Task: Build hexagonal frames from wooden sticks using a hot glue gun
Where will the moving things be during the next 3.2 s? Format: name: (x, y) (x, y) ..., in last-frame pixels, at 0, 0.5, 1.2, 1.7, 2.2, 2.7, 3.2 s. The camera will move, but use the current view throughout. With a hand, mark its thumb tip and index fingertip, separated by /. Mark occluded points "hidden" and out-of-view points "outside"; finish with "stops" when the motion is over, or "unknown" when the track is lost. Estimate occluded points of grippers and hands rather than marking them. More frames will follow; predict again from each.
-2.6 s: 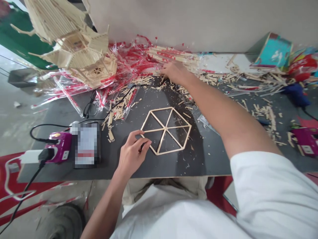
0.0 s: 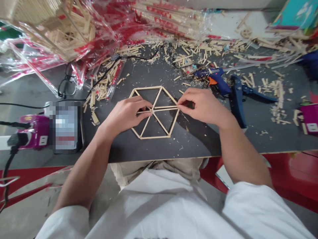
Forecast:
hexagonal wooden stick frame with spokes: (153, 111) (145, 105) (145, 106) (145, 106) (145, 105) (144, 107) (147, 111)
single thin wooden stick: (164, 110) (157, 106) (156, 116) (156, 116) (154, 114) (154, 114) (158, 111)
left hand: (151, 112)/(152, 109) (141, 103)/(144, 101) (147, 108)/(151, 109) (146, 108)/(151, 109) (141, 110)/(142, 103) (142, 109)/(143, 103) (146, 112)/(146, 109)
right hand: (179, 106)/(179, 108) (172, 112)/(171, 113) (164, 118)/(165, 122) (164, 120)/(164, 122) (162, 122)/(166, 124) (165, 121)/(168, 123) (171, 112)/(171, 115)

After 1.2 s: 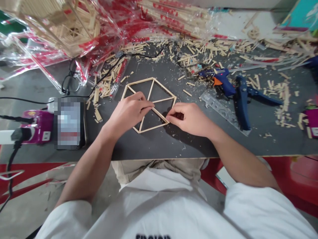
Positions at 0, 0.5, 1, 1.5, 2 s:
left hand: (150, 106)/(154, 107) (150, 106)/(154, 107) (144, 108)/(145, 102) (145, 108)/(146, 102) (149, 111)/(149, 108)
right hand: (167, 118)/(168, 121) (168, 120)/(167, 122) (165, 121)/(169, 123) (168, 120)/(171, 123) (175, 112)/(174, 114)

